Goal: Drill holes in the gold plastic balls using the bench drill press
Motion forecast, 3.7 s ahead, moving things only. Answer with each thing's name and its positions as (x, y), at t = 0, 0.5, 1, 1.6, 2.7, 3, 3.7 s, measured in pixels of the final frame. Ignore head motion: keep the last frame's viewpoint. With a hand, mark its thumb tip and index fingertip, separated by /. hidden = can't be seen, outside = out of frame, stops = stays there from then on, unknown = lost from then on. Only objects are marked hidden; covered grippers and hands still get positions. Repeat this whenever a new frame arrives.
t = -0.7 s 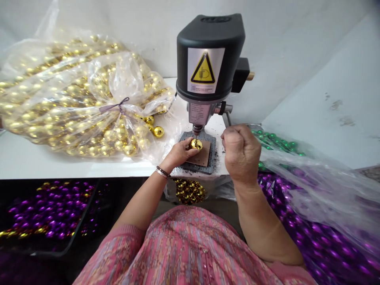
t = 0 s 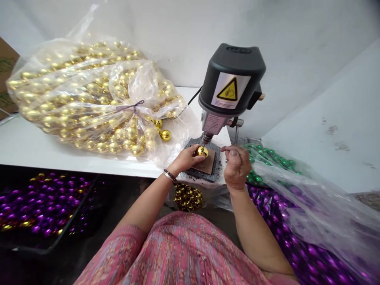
drill press lever with red knob: (233, 155) (253, 137) (249, 141) (247, 141) (247, 143) (244, 144) (235, 154)
gold plastic ball: (202, 152) (199, 170) hidden hidden hidden hidden hidden
gold plastic ball: (166, 135) (166, 135) (169, 135) (192, 146) (201, 152) stops
left hand: (204, 157)/(204, 148) (200, 176)/(201, 164) (167, 138)/(167, 132) (192, 150)/(192, 141) (201, 160)/(203, 146) stops
right hand: (233, 150)/(225, 150) (255, 118)/(248, 134) (252, 128)/(240, 140) (252, 128)/(240, 142) (253, 129)/(239, 141) (246, 136)/(235, 147) (238, 147)/(229, 149)

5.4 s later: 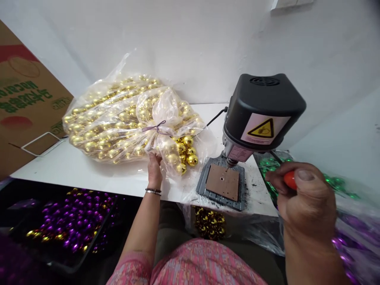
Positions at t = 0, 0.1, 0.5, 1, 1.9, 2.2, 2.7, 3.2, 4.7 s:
drill press lever with red knob: (290, 180) (291, 179) (288, 183) (285, 184) (283, 182) (289, 180) (310, 121) hidden (280, 184)
gold plastic ball: (181, 169) (181, 169) (181, 169) (185, 170) (208, 178) (217, 173) (222, 172) (226, 175) (226, 176)
right hand: (290, 171)/(279, 173) (291, 172)/(280, 174) (288, 176)/(276, 175) (281, 177)/(275, 175) (288, 176)/(269, 176) (297, 167)/(276, 173) (321, 93)/(298, 125) unknown

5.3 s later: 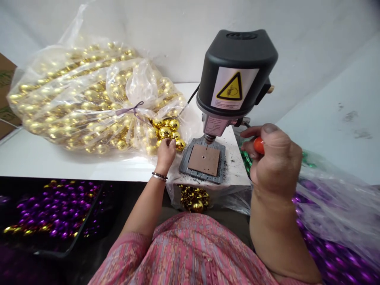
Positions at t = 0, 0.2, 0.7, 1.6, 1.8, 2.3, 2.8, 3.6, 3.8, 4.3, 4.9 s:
drill press lever with red knob: (259, 146) (258, 146) (255, 149) (257, 146) (258, 146) (248, 154) (242, 157) (261, 144) (260, 145) (260, 145) (275, 122)
gold plastic ball: (179, 145) (181, 143) (181, 144) (206, 151) (210, 154) (208, 153) (207, 153) (195, 181) (191, 211) hidden hidden
gold plastic ball: hidden hidden hidden hidden hidden hidden hidden hidden (162, 134) (182, 140) (209, 151)
left hand: (176, 140)/(174, 139) (179, 144)/(180, 137) (184, 149)/(180, 137) (204, 156)/(202, 148) (206, 160)/(204, 147) (207, 160)/(205, 146) (206, 160)/(205, 147) (188, 156)/(188, 146) (165, 131)/(162, 123) (181, 138)/(180, 133) (204, 153)/(201, 146)
right hand: (266, 125)/(246, 139) (263, 128)/(242, 139) (262, 132)/(238, 140) (266, 126)/(242, 140) (266, 127)/(242, 140) (249, 144)/(234, 150) (240, 151)/(229, 151) (268, 123)/(246, 137) (267, 124)/(245, 138) (267, 128)/(241, 141) (299, 93)/(255, 121)

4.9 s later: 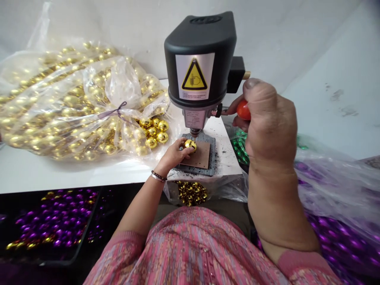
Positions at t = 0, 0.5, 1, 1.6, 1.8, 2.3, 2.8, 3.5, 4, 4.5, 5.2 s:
drill press lever with red knob: (244, 109) (235, 131) (226, 147) (228, 145) (238, 123) (236, 129) (236, 133) (237, 127) (226, 145) (224, 149) (241, 120)
gold plastic ball: (191, 146) (194, 148) (192, 148) (188, 151) (184, 155) (179, 206) hidden hidden hidden hidden hidden
gold plastic ball: hidden hidden hidden hidden hidden (162, 137) (172, 139) (193, 148) stops
left hand: (193, 148)/(190, 142) (198, 154)/(196, 141) (198, 155)/(196, 143) (198, 156)/(196, 143) (196, 161)/(195, 147) (163, 136)/(163, 133) (175, 140)/(172, 137) (196, 153)/(192, 141) (198, 154)/(196, 142) (198, 154)/(197, 143) (198, 158)/(197, 144)
right hand: (259, 77)/(228, 111) (235, 111)/(226, 131) (226, 141)/(217, 145) (232, 134)/(219, 139) (247, 100)/(230, 124) (244, 108)/(227, 127) (241, 116)/(225, 133) (247, 104)/(223, 124) (228, 137)/(220, 144) (226, 146)/(216, 144) (249, 102)/(230, 121)

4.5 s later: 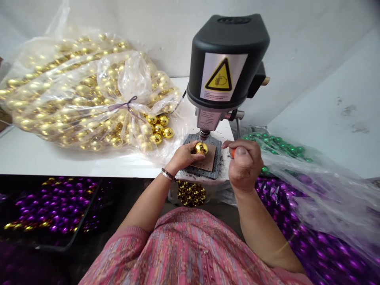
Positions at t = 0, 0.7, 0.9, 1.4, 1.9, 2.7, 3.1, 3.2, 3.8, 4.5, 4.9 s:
drill press lever with red knob: (235, 153) (260, 125) (263, 120) (259, 127) (258, 128) (259, 128) (243, 145) (240, 151) (234, 154) (263, 125) (261, 126)
gold plastic ball: (201, 149) (201, 150) (198, 163) hidden hidden hidden hidden hidden hidden hidden hidden
gold plastic ball: (168, 133) (168, 133) (168, 133) (169, 132) (186, 142) (202, 148) (201, 149) (202, 148) (201, 148) (195, 174) hidden
left hand: (204, 155)/(203, 144) (204, 159)/(203, 145) (198, 173)/(202, 155) (167, 134)/(171, 126) (187, 144)/(190, 140) (203, 154)/(202, 146) (205, 155)/(204, 145) (205, 155)/(205, 145) (204, 155)/(203, 147) (193, 172)/(196, 157) (159, 138)/(157, 135)
right hand: (237, 149)/(227, 147) (272, 107)/(247, 125) (280, 95)/(254, 119) (272, 105)/(247, 127) (271, 109)/(245, 131) (275, 106)/(245, 130) (245, 134)/(237, 144) (241, 142)/(232, 148) (236, 150)/(226, 148) (274, 108)/(258, 125) (272, 109)/(254, 126)

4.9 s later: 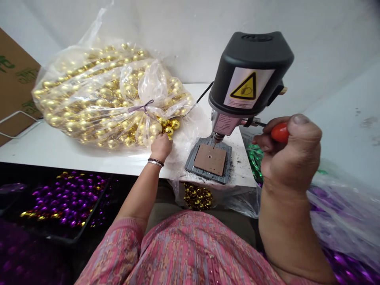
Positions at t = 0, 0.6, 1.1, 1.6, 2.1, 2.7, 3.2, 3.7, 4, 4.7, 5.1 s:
drill press lever with red knob: (280, 132) (291, 109) (295, 79) (295, 77) (293, 78) (280, 129) (256, 151) (255, 157) (249, 158) (272, 142) (270, 144)
gold plastic ball: (165, 138) (198, 147) (200, 149) (204, 149) (209, 151) (213, 153) (212, 152) (212, 152) (212, 153) (203, 168) (200, 182)
left hand: (170, 139)/(168, 136) (199, 152)/(200, 142) (205, 155)/(200, 142) (207, 153)/(204, 142) (210, 158)/(209, 145) (213, 161)/(214, 147) (213, 160)/(215, 150) (214, 160)/(214, 152) (214, 161)/(214, 153) (202, 177)/(206, 159) (201, 194)/(206, 174)
right hand: (293, 117)/(273, 132) (312, 89)/(279, 113) (327, 40)/(288, 79) (321, 40)/(299, 81) (317, 46)/(296, 80) (289, 116)/(273, 124) (257, 139)/(253, 157) (254, 149)/(245, 152) (248, 152)/(241, 154) (285, 120)/(260, 139) (284, 123)/(261, 141)

